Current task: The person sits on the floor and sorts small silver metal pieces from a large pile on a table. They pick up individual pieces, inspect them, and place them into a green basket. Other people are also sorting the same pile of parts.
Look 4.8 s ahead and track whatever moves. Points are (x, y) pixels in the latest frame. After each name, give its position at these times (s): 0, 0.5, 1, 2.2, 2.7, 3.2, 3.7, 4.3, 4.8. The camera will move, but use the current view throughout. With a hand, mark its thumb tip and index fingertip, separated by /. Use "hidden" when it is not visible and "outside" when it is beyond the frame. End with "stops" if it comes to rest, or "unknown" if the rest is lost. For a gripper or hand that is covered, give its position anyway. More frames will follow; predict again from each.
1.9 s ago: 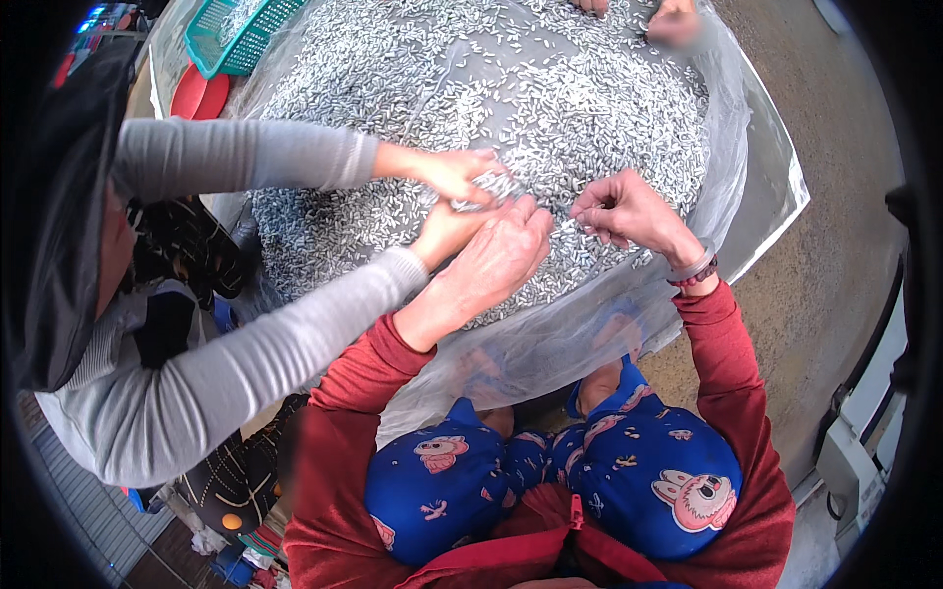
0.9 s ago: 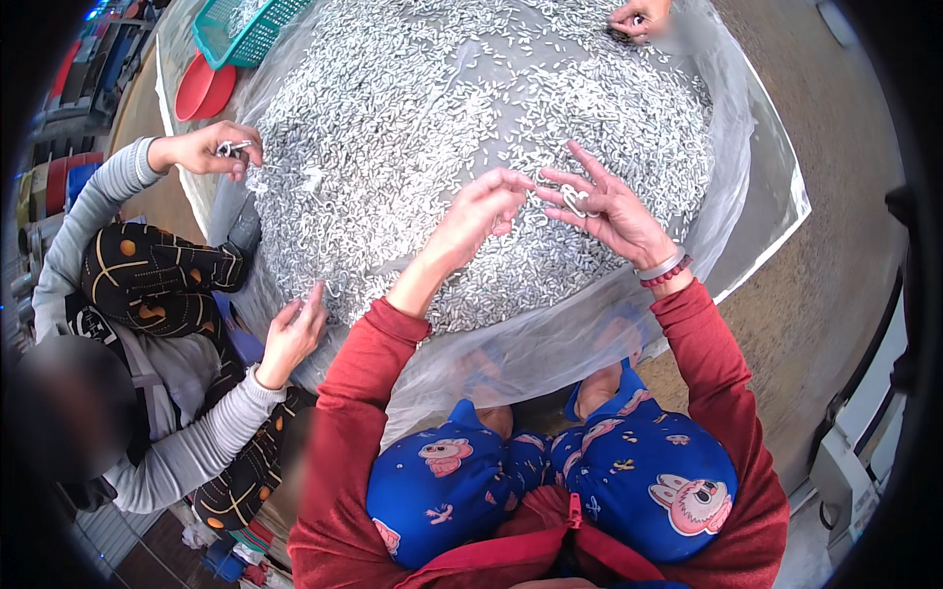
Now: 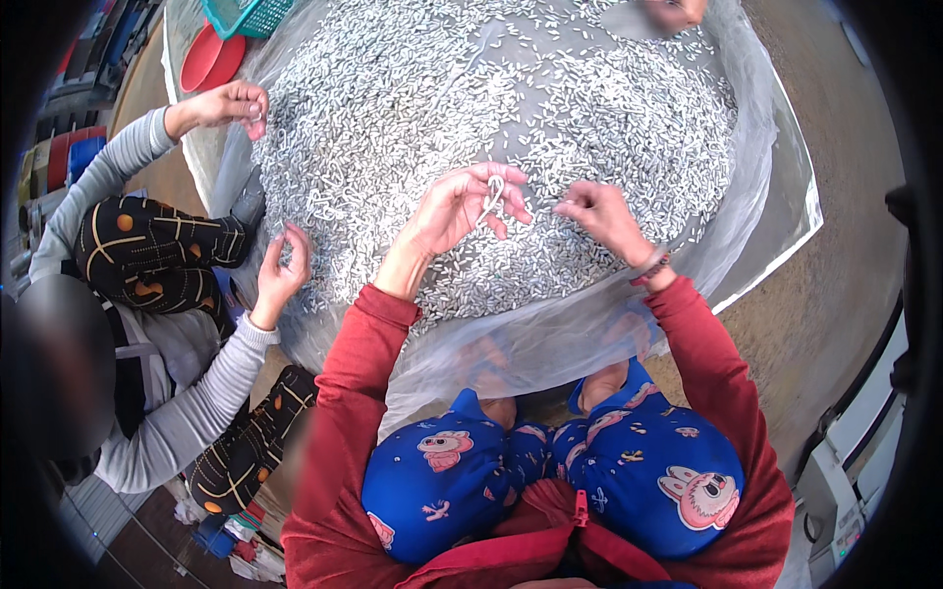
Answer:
bunch of silver metal hooks: (633, 202) (659, 196) hidden hidden hidden hidden (633, 198) (621, 214) (591, 199)
bunch of silver metal hooks: (492, 197) (499, 176) (506, 158) hidden hidden hidden hidden (462, 136) (444, 137)
left hand: (493, 180)/(521, 176) (531, 224)/(513, 218) (523, 145)/(534, 157) (566, 164)/(557, 152) (507, 175)/(500, 167) (505, 181)/(493, 175) (505, 166)/(479, 165) (494, 140)/(476, 147) (445, 114)/(442, 123)
right hand: (558, 209)/(573, 210) (650, 179)/(657, 184) (570, 198)/(576, 199) (586, 194)/(592, 189) (581, 194)/(576, 193) (540, 182)/(540, 174) (624, 182)/(610, 184) (606, 185)/(590, 184) (575, 158)/(547, 165)

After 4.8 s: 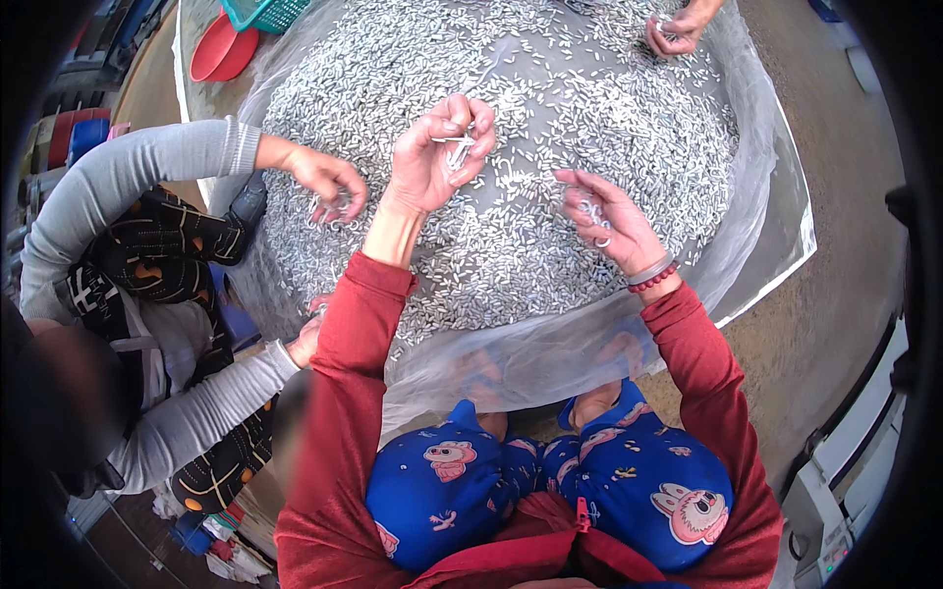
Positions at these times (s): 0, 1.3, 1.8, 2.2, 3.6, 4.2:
bunch of silver metal hooks: (595, 218) hidden (694, 215) hidden (610, 197) (622, 165)
left hand: (461, 125)/(456, 133) (503, 175)/(505, 166) (503, 171)/(498, 163) (463, 151)/(473, 143) (510, 125)/(501, 116) (555, 168)/(542, 174)
right hand: (582, 177)/(553, 182) (551, 209)/(557, 203) (702, 170)/(693, 185) (604, 218)/(605, 206) (623, 188)/(611, 199) (636, 163)/(621, 167)

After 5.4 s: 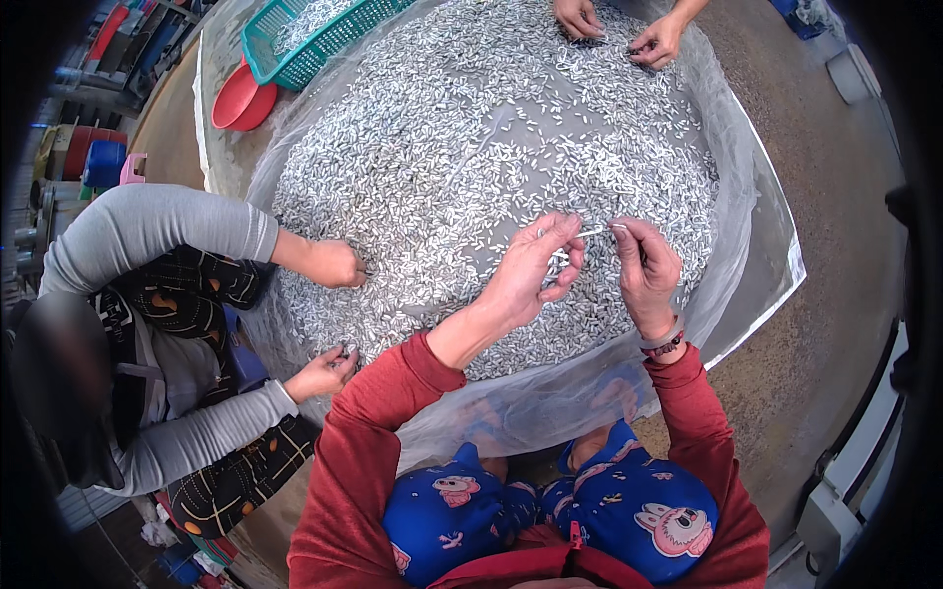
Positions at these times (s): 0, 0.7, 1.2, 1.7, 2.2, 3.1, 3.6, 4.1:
bunch of silver metal hooks: hidden (656, 274) (652, 248) hidden hidden hidden hidden hidden
bunch of silver metal hooks: (560, 262) (475, 181) (506, 212) (535, 244) hidden hidden hidden hidden
left hand: (574, 219)/(577, 242) (485, 155)/(490, 160) (510, 142)/(506, 144) (530, 211)/(559, 213) (373, 4)/(409, 4) (510, 285)/(511, 279) (520, 227)/(523, 232) (564, 266)/(535, 271)
right hand: (616, 228)/(614, 221) (660, 235)/(652, 247) (649, 219)/(632, 204) (536, 249)/(525, 208) (727, 231)/(747, 199) (546, 275)/(546, 236) (608, 275)/(601, 239) (610, 275)/(598, 255)

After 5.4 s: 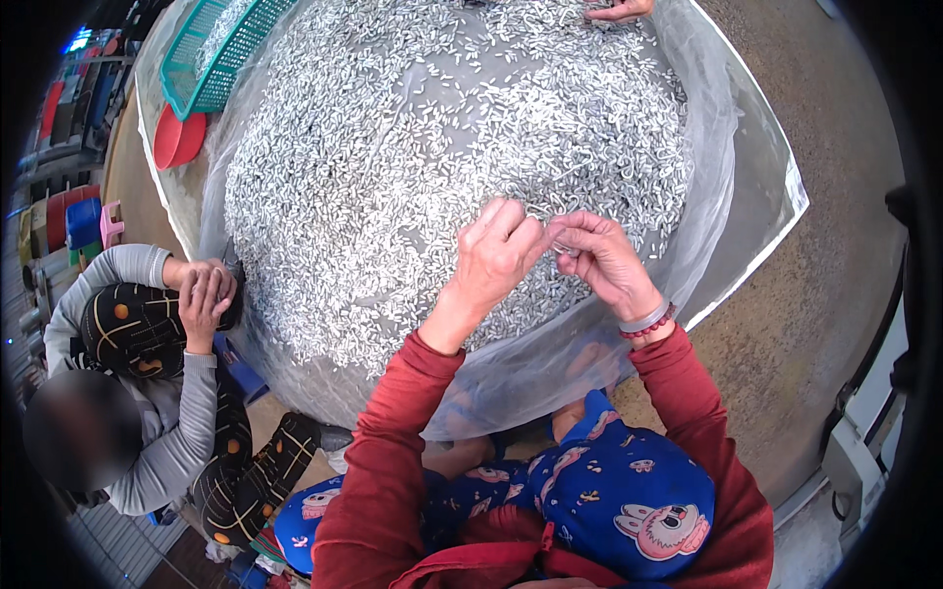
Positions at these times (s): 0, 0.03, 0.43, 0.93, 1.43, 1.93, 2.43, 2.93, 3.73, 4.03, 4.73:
bunch of silver metal hooks: (564, 246) (563, 243) (561, 250) (578, 243) (574, 243) (578, 256) (574, 261) (615, 247) (601, 223) (596, 214) hidden
left hand: (551, 227)/(524, 238) (552, 228)/(525, 238) (551, 231)/(522, 238) (542, 233)/(541, 224) (547, 236)/(548, 234) (542, 252)/(546, 246) (538, 272)/(557, 260) (489, 222)/(495, 220) (491, 198)/(486, 213) (514, 201)/(488, 206) (505, 218)/(505, 213)
right hand: (563, 228)/(553, 219) (564, 228)/(554, 221) (561, 234)/(556, 230) (579, 226)/(578, 226) (582, 236)/(576, 233) (582, 241)/(582, 240) (580, 246)/(576, 247) (620, 220)/(606, 228) (548, 202)/(565, 224) (593, 214)/(606, 222) (567, 221)/(574, 214)

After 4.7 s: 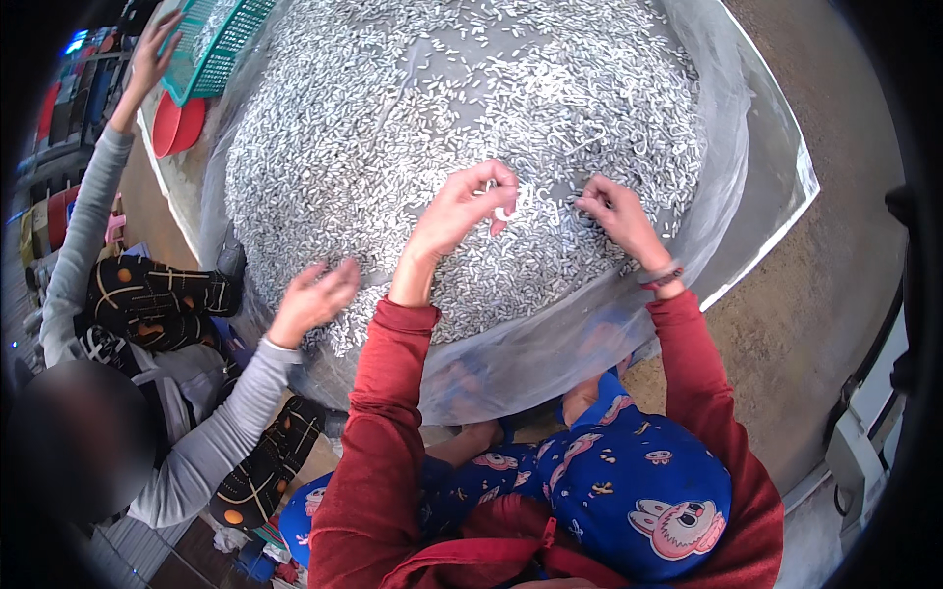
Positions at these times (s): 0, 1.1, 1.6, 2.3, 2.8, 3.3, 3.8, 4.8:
bunch of silver metal hooks: hidden hidden hidden (601, 208) (616, 206) (636, 206) (654, 206) (646, 205)
bunch of silver metal hooks: (500, 208) (483, 180) hidden hidden hidden (444, 175) hidden hidden
left hand: (515, 199)/(515, 195) (498, 149)/(506, 159) (492, 184)/(476, 181) (486, 181)/(473, 161) (500, 158)/(482, 148) (419, 129)/(454, 145) (473, 84)/(483, 83) (541, 158)/(531, 148)
right hand: (577, 203)/(584, 196) (596, 189)/(597, 189) (568, 186)/(564, 192) (582, 184)/(559, 178) (617, 152)/(610, 190) (541, 174)/(540, 178) (653, 182)/(639, 188) (648, 186)/(643, 179)

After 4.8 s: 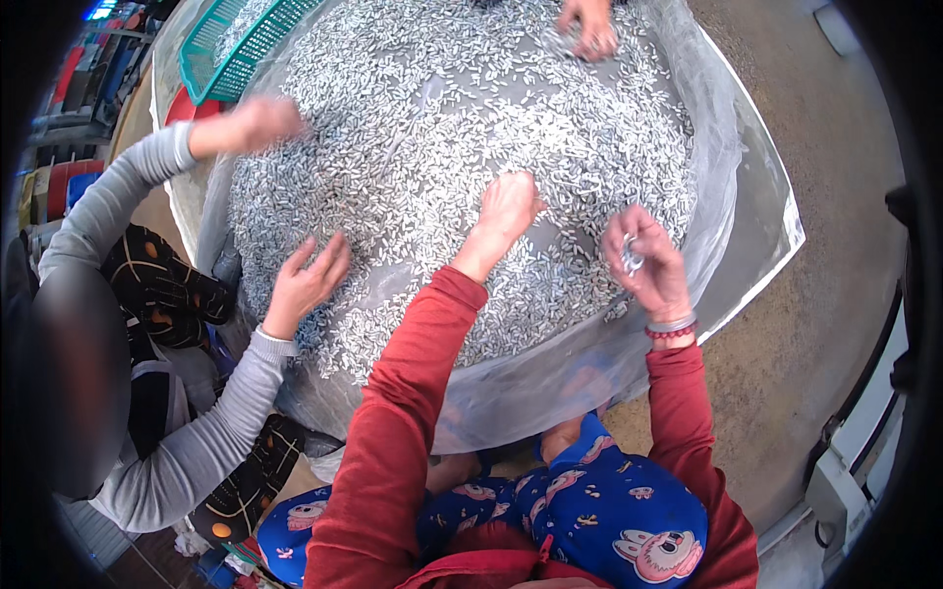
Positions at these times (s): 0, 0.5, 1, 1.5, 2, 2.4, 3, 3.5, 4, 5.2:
bunch of silver metal hooks: (631, 255) (599, 257) (575, 258) (593, 247) (611, 243) (605, 237) (608, 245) (602, 244) (607, 243) (605, 292)
bunch of silver metal hooks: hidden hidden hidden hidden hidden (517, 238) (540, 246) (538, 257) (529, 256) hidden
left hand: (539, 205)/(530, 195) (514, 209)/(502, 196) (511, 247)/(509, 246) (532, 282)/(531, 276) (527, 261)/(525, 250) (546, 248)/(544, 238) (570, 250)/(573, 237) (569, 255)/(557, 250) (568, 253)/(556, 251) (585, 270)/(579, 261)
right hand: (633, 237)/(629, 231) (551, 227)/(556, 226) (574, 259)/(574, 255) (589, 248)/(583, 236) (601, 231)/(598, 229) (597, 227)/(595, 222) (601, 221)/(594, 216) (592, 228)/(588, 216) (595, 233)/(593, 219) (591, 267)/(584, 264)

